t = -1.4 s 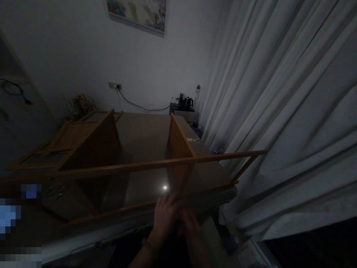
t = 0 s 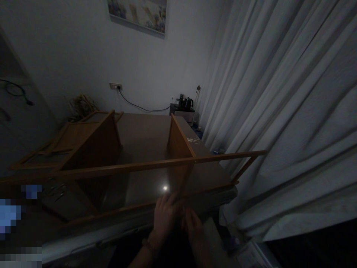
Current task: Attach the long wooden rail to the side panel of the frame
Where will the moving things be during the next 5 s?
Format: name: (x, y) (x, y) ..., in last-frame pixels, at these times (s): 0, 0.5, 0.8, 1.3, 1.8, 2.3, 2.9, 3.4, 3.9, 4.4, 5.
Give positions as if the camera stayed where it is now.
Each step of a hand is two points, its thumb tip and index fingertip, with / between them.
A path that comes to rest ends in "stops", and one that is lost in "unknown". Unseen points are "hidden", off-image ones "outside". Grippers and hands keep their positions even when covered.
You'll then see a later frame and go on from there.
right hand: (188, 210)/(181, 214) (185, 212)/(182, 214) (187, 210)/(190, 203) (183, 217)/(180, 217) (189, 209)/(185, 205) (186, 212)/(184, 210) (186, 210)/(182, 216) (184, 210)/(178, 214) (182, 212)/(182, 216) (190, 210)/(183, 215) (182, 208)/(180, 211)

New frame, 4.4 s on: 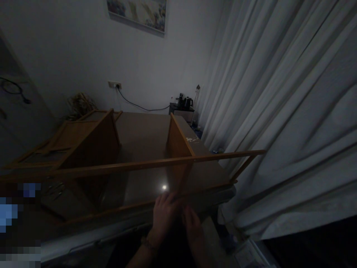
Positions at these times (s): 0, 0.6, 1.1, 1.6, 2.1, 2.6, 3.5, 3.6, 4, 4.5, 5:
left hand: (179, 203)/(184, 197) (179, 204)/(184, 197) (177, 203)/(184, 197) (176, 202)/(184, 197) (179, 203)/(184, 197) (178, 200)/(176, 193) (180, 205)/(184, 198) stops
right hand: (188, 209)/(182, 213) (181, 207)/(179, 210) (180, 215)/(184, 208) (182, 211)/(178, 212) (188, 209)/(185, 211) (189, 208)/(187, 208) (186, 209)/(179, 219) (185, 209)/(179, 218) (183, 217)/(182, 212) (185, 210)/(181, 204) (184, 212)/(183, 209)

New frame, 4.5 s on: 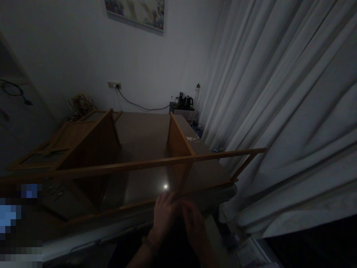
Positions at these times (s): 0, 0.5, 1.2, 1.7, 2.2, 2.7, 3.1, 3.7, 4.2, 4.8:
right hand: (185, 210)/(182, 204) (185, 212)/(184, 209) (185, 209)/(181, 213) (183, 216)/(179, 215) (190, 209)/(186, 204) (186, 212)/(183, 210) (185, 209)/(185, 200) (183, 213)/(179, 211) (188, 208)/(186, 202) (185, 208)/(183, 202)

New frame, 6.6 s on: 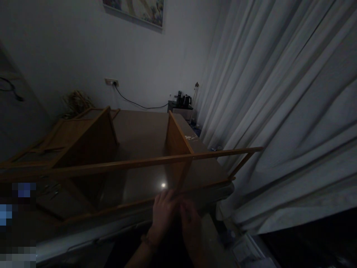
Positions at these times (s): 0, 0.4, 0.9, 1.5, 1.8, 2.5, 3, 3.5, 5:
right hand: (183, 206)/(181, 202) (181, 209)/(181, 203) (180, 210)/(177, 210) (184, 208)/(183, 204) (184, 210)/(182, 212) (180, 212)/(182, 206) (186, 206)/(181, 203) (184, 210)/(183, 207) unknown

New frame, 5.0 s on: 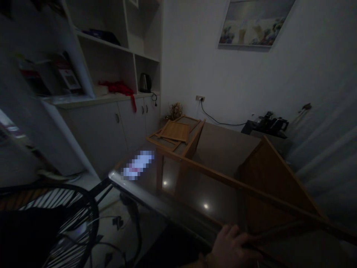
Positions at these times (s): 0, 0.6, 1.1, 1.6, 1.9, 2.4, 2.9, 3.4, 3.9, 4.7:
small metal hex key: hidden hidden hidden (248, 262) (254, 265) (255, 265) (257, 266) outside (257, 267) (259, 267)
left hand: (260, 260)/(262, 254) (257, 259)/(259, 253) (258, 258)/(262, 254) (255, 260)/(262, 256) (250, 258)/(262, 254) (247, 253)/(262, 252) (247, 256)/(262, 253) (245, 253)/(260, 254) (248, 260)/(262, 255) (248, 255)/(256, 252)

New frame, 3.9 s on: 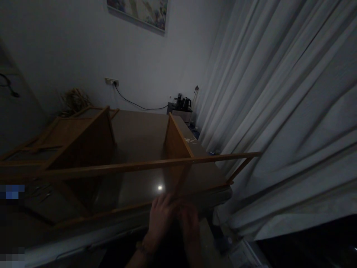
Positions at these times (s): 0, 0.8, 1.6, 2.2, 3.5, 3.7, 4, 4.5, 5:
right hand: (185, 210)/(183, 207) (181, 211)/(179, 211) (181, 210)/(177, 212) (180, 210)/(179, 206) (178, 215)/(175, 213) (180, 211)/(176, 208) (182, 213)/(178, 207) (179, 213)/(177, 217) (179, 217)/(178, 210)

